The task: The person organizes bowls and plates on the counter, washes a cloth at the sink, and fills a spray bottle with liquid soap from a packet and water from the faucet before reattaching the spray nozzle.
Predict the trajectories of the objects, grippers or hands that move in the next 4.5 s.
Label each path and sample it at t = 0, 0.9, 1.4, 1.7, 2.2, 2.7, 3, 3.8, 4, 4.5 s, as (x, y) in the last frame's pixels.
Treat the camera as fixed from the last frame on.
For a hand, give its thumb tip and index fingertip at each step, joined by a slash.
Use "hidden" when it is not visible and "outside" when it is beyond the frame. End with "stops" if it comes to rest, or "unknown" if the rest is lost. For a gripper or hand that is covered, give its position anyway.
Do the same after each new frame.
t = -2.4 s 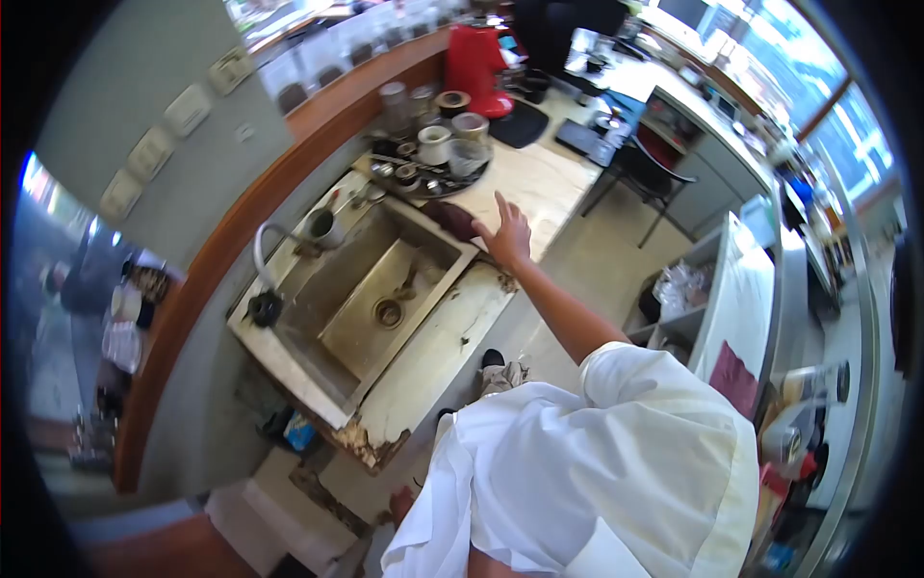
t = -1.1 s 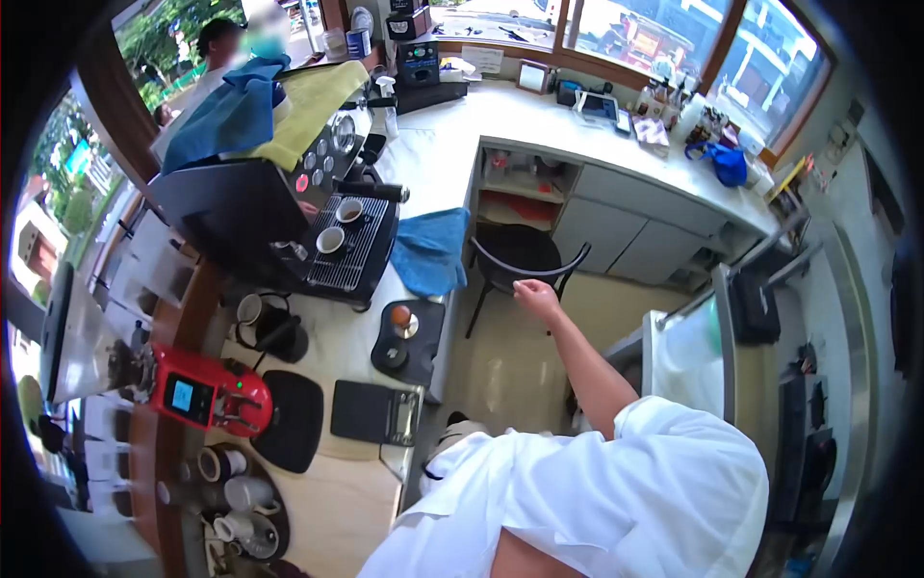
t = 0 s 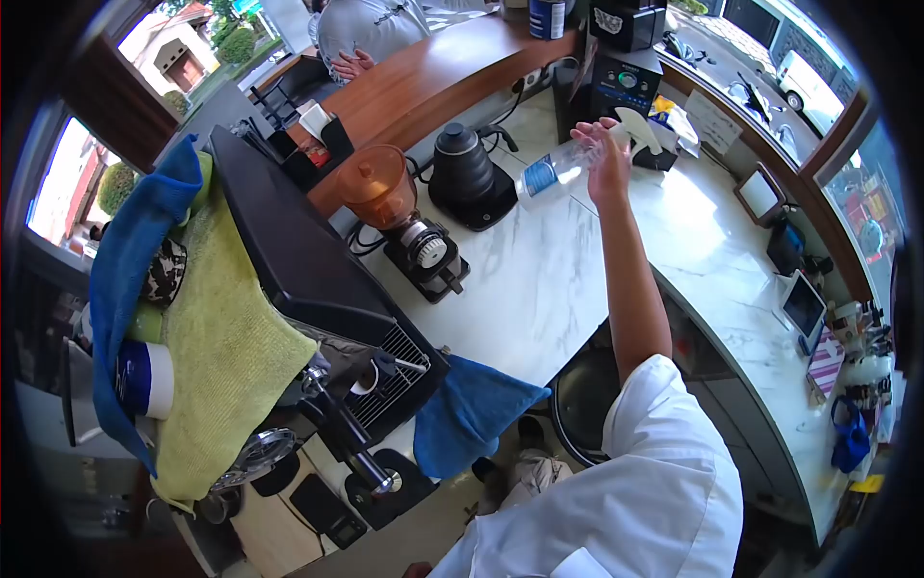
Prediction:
clear spray bottle with blue label: (556, 172) outside outside outside outside outside outside outside outside outside
white spray nozzle with tube: (634, 130) outside outside outside outside outside (143, 577) (256, 547) hidden hidden
left hand: (424, 532)/(428, 536) outside outside outside outside outside outside outside outside outside
right hand: (598, 124)/(600, 121) outside outside outside outside outside (149, 577)/(145, 571) (278, 516)/(287, 506) (282, 515)/(277, 501) outside

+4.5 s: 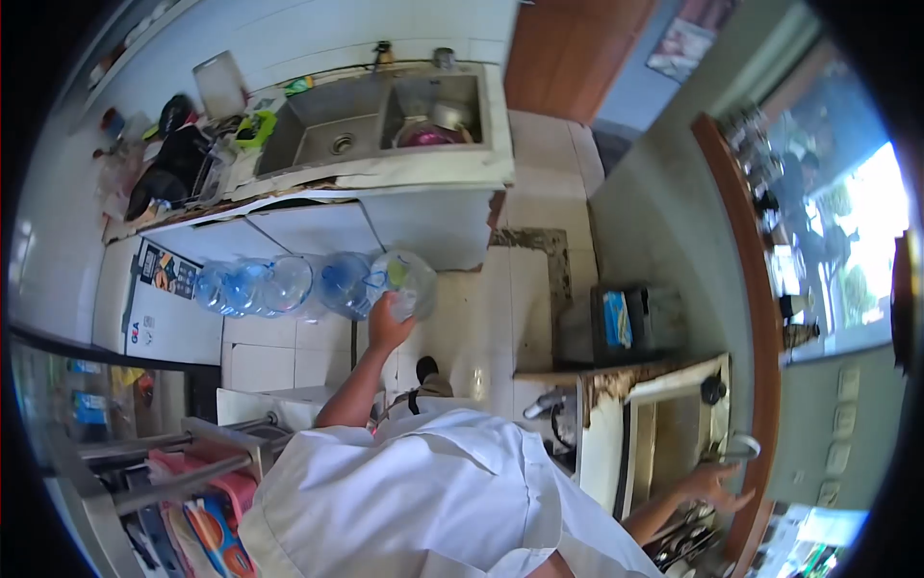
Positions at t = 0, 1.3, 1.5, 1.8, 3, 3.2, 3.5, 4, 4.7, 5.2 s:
clear spray bottle with blue label: (400, 301) (392, 348) (391, 354) (355, 308) (515, 268) (584, 299) (656, 384) (692, 448) (703, 474) (703, 478)
green soap packet: (299, 85) (295, 84) (294, 78) (316, 54) (603, 230) (652, 288) (716, 407) (730, 471) (752, 521) (754, 527)
left hand: (411, 316)/(396, 298) (417, 361)/(397, 373) (399, 341)/(380, 356) (367, 300)/(343, 304) (515, 281)/(517, 252) (579, 316)/(586, 285) (642, 398)/(655, 369) (675, 457)/(692, 436) (693, 482)/(710, 468) (693, 484)/(710, 471)
right hand: (742, 462)/(752, 489) (295, 87)/(304, 85) (297, 76)/(304, 72) (327, 46)/(325, 36) (645, 270)/(622, 287) (668, 317)/(650, 335) (711, 400)/(686, 414) (709, 461)/(720, 455) (728, 495)/(708, 503) (730, 498)/(712, 508)

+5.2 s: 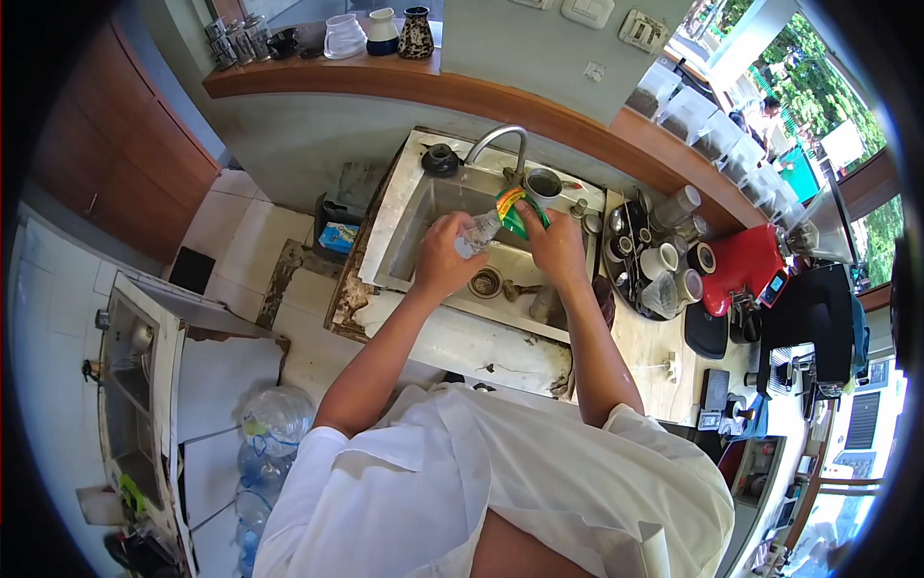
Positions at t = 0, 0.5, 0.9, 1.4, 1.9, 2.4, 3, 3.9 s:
clear spray bottle with blue label: (475, 236) (476, 237) (476, 249) (472, 247) (426, 243) (381, 279) (462, 254) (474, 252)
green soap packet: (518, 211) (517, 210) (521, 214) (547, 216) (554, 250) (593, 243) (503, 213) (508, 218)
left hand: (479, 252)/(468, 224) (483, 252)/(472, 224) (492, 257)/(480, 225) (490, 247)/(481, 213) (439, 237)/(430, 201) (392, 274)/(380, 242) (473, 266)/(464, 231) (486, 263)/(475, 233)
right hand: (519, 206)/(532, 231) (516, 206)/(528, 229) (516, 213)/(526, 230) (545, 209)/(533, 219) (562, 238)/(557, 233) (603, 230)/(600, 230) (497, 207)/(504, 214) (494, 215)/(514, 218)

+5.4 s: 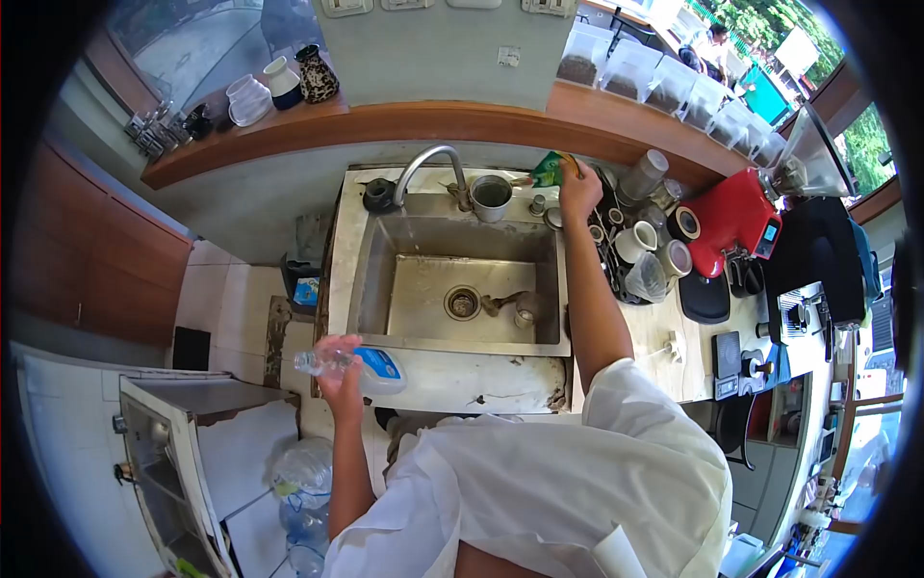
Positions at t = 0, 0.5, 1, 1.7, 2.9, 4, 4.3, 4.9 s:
clear spray bottle with blue label: (355, 367) (347, 373) (404, 274) (407, 237) stops
green soap packet: (553, 169) (512, 170) (513, 180) stops
left hand: (360, 359)/(336, 339) (356, 366)/(332, 346) (418, 272)/(398, 249) (418, 236)/(409, 216) (419, 232)/(413, 209) (415, 233)/(406, 218) (418, 234)/(411, 217) (422, 236)/(414, 219)
right hand: (561, 160)/(570, 158) (527, 163)/(540, 157) (478, 181)/(483, 171) (433, 180)/(439, 181) (474, 322)/(487, 320) (477, 323)/(488, 329) stops

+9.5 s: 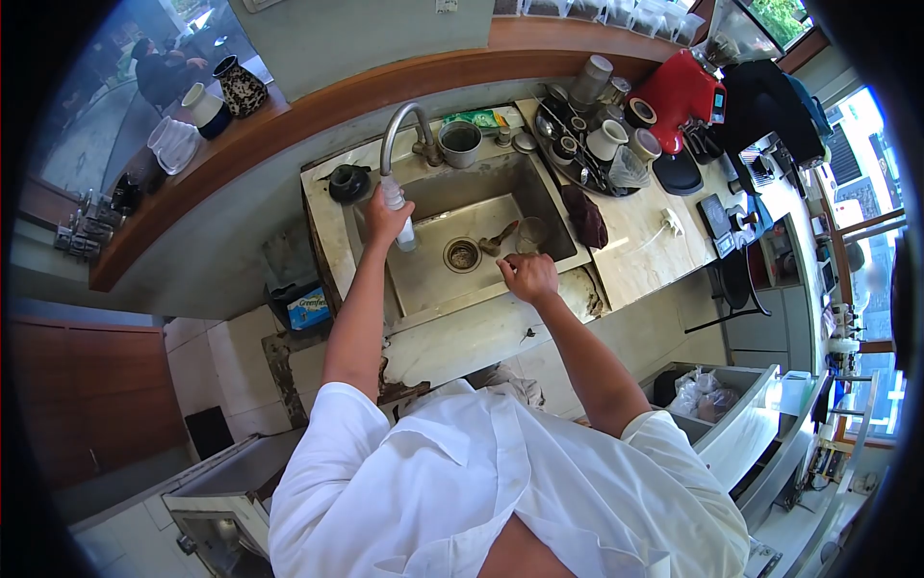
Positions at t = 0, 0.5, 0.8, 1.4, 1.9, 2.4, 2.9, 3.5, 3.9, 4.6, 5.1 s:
clear spray bottle with blue label: (397, 214) (397, 214) (397, 222) (401, 253) (398, 245) (394, 225) (395, 223) (424, 246) (442, 237) (456, 211) (458, 208)
white spray nozzle with tube: (670, 221) (670, 221) (670, 221) (670, 221) (670, 221) (670, 221) (670, 221) (670, 221) (673, 220) (716, 141) (561, 56)
left hand: (411, 201)/(397, 189) (411, 203)/(396, 190) (411, 214)/(396, 201) (411, 245)/(406, 230) (410, 240)/(406, 224) (408, 218)/(405, 205) (408, 217)/(405, 203) (438, 245)/(434, 232) (450, 230)/(442, 214) (466, 198)/(452, 189) (466, 200)/(449, 186)
right hand: (502, 262)/(510, 266) (501, 262)/(510, 266) (501, 262)/(510, 265) (502, 262)/(510, 266) (501, 262)/(510, 265) (501, 262)/(510, 265) (502, 262)/(511, 266) (502, 264)/(508, 263) (665, 216)/(683, 221) (715, 150)/(727, 138) (584, 84)/(595, 36)

